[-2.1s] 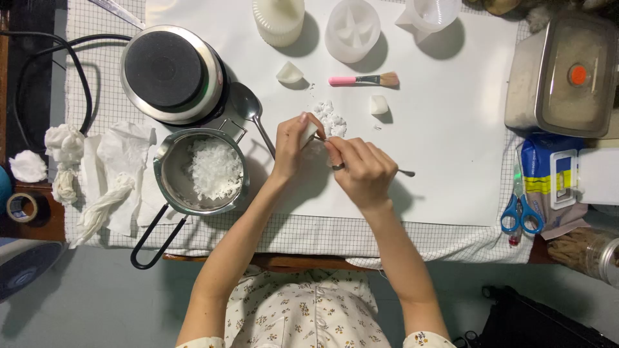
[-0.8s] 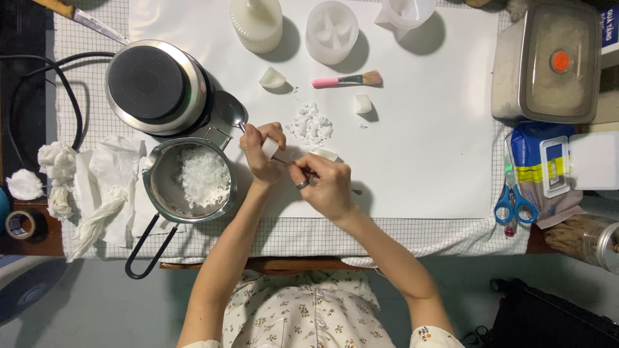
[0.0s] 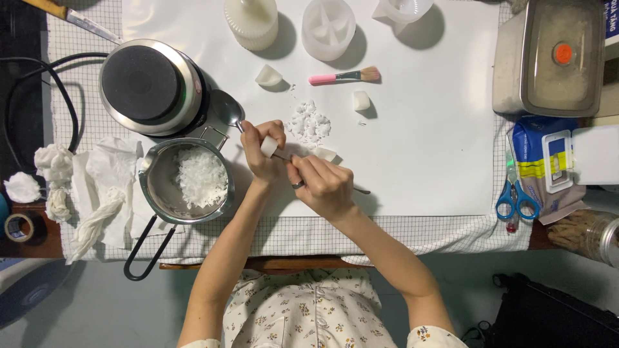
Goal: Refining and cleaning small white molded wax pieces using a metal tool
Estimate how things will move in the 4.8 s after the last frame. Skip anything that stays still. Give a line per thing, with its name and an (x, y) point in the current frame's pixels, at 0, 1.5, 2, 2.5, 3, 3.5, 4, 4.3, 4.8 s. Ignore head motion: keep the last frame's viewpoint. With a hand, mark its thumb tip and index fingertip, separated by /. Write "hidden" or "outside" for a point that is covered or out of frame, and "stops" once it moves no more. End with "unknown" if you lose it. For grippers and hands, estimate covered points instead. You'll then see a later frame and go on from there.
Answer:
small white molded wax piece: (269, 147) (273, 146) (264, 152) (262, 152) (262, 156) (293, 138) (296, 139) (282, 141) (292, 136)
thin double-ended metal tool: (321, 174) (334, 170) (325, 173) (331, 169) (312, 178) (350, 157) (351, 162) (328, 174) (346, 158)
left hand: (244, 122)/(281, 152) (276, 137)/(284, 142) (269, 142)/(271, 157) (267, 145)/(270, 158) (266, 147)/(271, 161) (287, 120)/(303, 126) (283, 118)/(307, 136) (274, 124)/(296, 140) (286, 124)/(303, 134)
right hand: (291, 160)/(295, 165) (299, 150)/(303, 155) (293, 161)/(300, 167) (302, 154)/(303, 162) (284, 167)/(293, 176) (314, 142)/(316, 146) (315, 142)/(317, 145) (296, 161)/(297, 165) (313, 141)/(313, 144)

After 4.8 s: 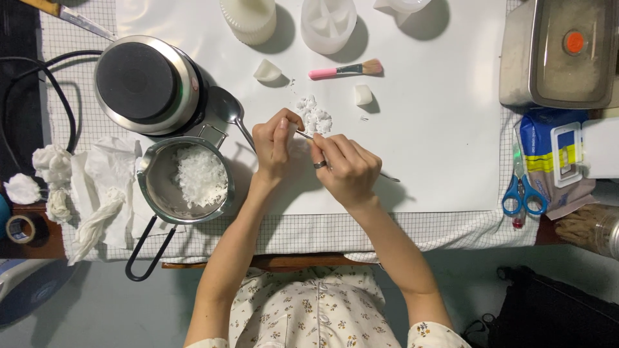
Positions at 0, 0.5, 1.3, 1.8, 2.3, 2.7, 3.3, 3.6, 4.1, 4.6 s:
small white molded wax piece: (292, 133) (283, 144) (281, 134) (279, 136) (281, 135) (275, 134) (283, 138) (287, 142) (276, 151) (273, 150)
thin double-ended metal tool: (347, 156) (324, 171) (349, 147) (354, 142) (353, 143) (350, 144) (346, 154) (346, 156) (330, 169) (335, 164)
left hand: (286, 121)/(303, 131) (275, 126)/(295, 138) (315, 124)/(309, 118) (300, 121)/(305, 121) (305, 116)/(309, 121) (260, 100)/(294, 125) (272, 122)/(310, 134) (276, 117)/(303, 138) (274, 141)/(287, 154) (270, 140)/(286, 152)
right hand: (313, 139)/(314, 141) (292, 163)/(299, 167) (319, 132)/(324, 138) (324, 128)/(330, 134) (323, 128)/(328, 132) (323, 131)/(325, 135) (311, 140)/(312, 142) (312, 141)/(313, 142) (297, 156)/(299, 159) (301, 153)/(303, 156)

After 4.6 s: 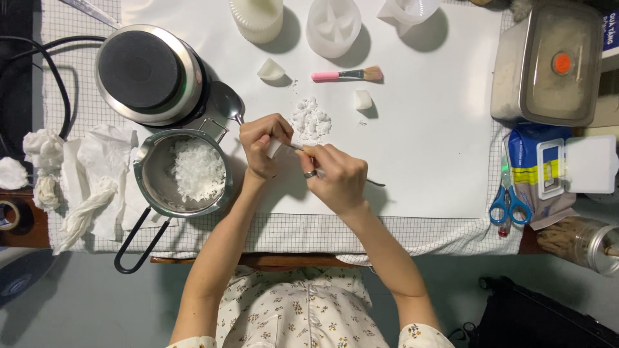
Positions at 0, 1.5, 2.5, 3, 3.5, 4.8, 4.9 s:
small white molded wax piece: (274, 148) (292, 133) (288, 138) (273, 125) (285, 132) (292, 134) (289, 142)
thin double-ended metal tool: (335, 164) (339, 156) (332, 169) (345, 155) (366, 152) (415, 164) (407, 166)
left hand: (272, 137)/(286, 150) (289, 111)/(314, 109) (275, 114)/(300, 135) (243, 100)/(288, 122) (278, 105)/(298, 131) (290, 119)/(298, 120) (291, 115)/(299, 127)
right hand: (301, 152)/(303, 155) (307, 142)/(312, 147) (299, 157)/(301, 164) (310, 142)/(320, 150) (313, 144)/(351, 162) (404, 151)/(405, 142) (419, 181)/(422, 173)

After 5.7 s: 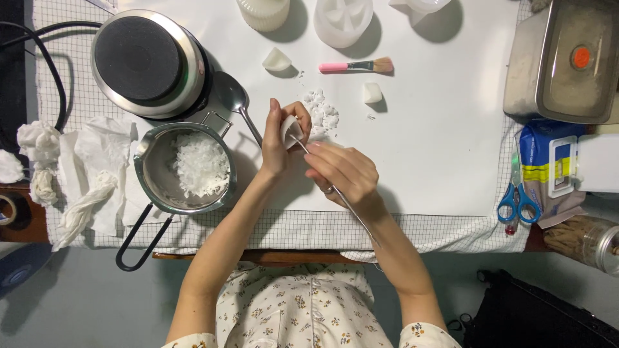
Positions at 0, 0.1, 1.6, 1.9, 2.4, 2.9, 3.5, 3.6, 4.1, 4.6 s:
small white molded wax piece: (291, 131) (298, 135) (303, 142) (300, 145) (294, 146) (295, 146) (298, 139) (297, 137) (302, 134) (294, 136)
thin double-ended metal tool: (334, 189) (335, 183) (347, 189) (352, 185) (378, 159) (358, 174) (397, 152) (393, 155) (394, 166) (373, 186)
left hand: (276, 100)/(309, 131) (285, 103)/(317, 133) (301, 115)/(335, 144) (298, 117)/(333, 147) (286, 110)/(327, 133) (285, 117)/(327, 138) (336, 147)/(331, 114) (331, 133)/(331, 122) (319, 124)/(324, 110) (291, 103)/(306, 132)
right hand: (304, 169)/(303, 157) (306, 165)/(305, 150) (320, 172)/(313, 162) (319, 168)/(310, 168) (344, 149)/(325, 161) (322, 165)/(311, 172) (372, 139)/(354, 142) (364, 140)/(346, 145) (376, 150)/(363, 141) (336, 170)/(334, 163)

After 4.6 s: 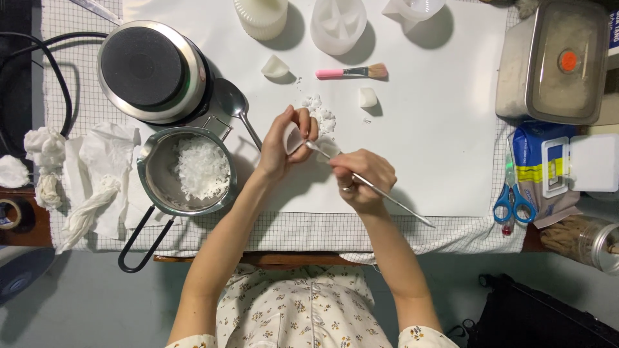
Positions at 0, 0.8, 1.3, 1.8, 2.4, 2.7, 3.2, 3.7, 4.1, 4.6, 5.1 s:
small white molded wax piece: (293, 138) (298, 135) (293, 136) (282, 121) (304, 133) (305, 129) (305, 132) (305, 119) (294, 129) stops
thin double-ended metal tool: (369, 185) (380, 180) (401, 151) (343, 161) (354, 153) (358, 148) (360, 148) (363, 146) (349, 157) (345, 156) (350, 151)
left hand: (290, 106)/(305, 134) (290, 103)/(306, 123) (289, 109)/(305, 120) (262, 98)/(295, 108) (291, 111)/(310, 126) (294, 109)/(313, 131) (300, 109)/(313, 135) (312, 123)/(317, 118) (298, 111)/(311, 124) (288, 112)/(307, 129) (288, 112)/(307, 130)
right hand: (334, 170)/(332, 164) (347, 169)/(341, 157) (390, 134)/(365, 142) (322, 143)/(312, 129) (324, 140)/(317, 136) (329, 135)/(322, 129) (324, 136)/(322, 134) (331, 131)/(328, 127) (318, 146)/(311, 141) (314, 146)/(309, 145) (318, 136)/(313, 137)

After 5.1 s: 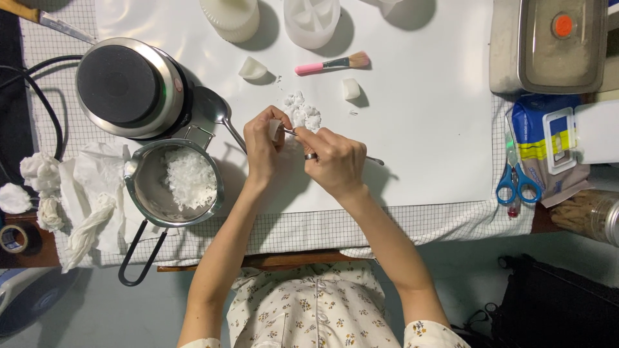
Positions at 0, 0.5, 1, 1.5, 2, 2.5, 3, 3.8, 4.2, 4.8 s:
small white molded wax piece: (275, 130) (268, 128) (274, 126) (271, 126) (269, 126) (279, 133) (275, 130) (273, 112) (268, 122) (281, 139)
thin double-ended metal tool: (335, 147) (329, 149) (335, 138) (336, 139) (338, 143) (341, 143) (345, 136) (367, 141) (351, 137) (334, 162)
left hand: (267, 114)/(291, 129) (257, 113)/(285, 124) (258, 107)/(291, 123) (258, 101)/(289, 131) (270, 114)/(288, 110) (269, 107)/(286, 136) (263, 106)/(284, 123) (270, 104)/(283, 96) (247, 102)/(283, 109) (273, 122)/(297, 135)
right hand: (301, 135)/(296, 136) (296, 141)/(293, 143) (304, 127)/(300, 130) (307, 128)/(296, 124) (302, 139)/(304, 135) (301, 134)/(303, 134) (308, 130)/(309, 127) (311, 128)/(330, 134) (313, 125)/(314, 125) (292, 153)/(294, 156)

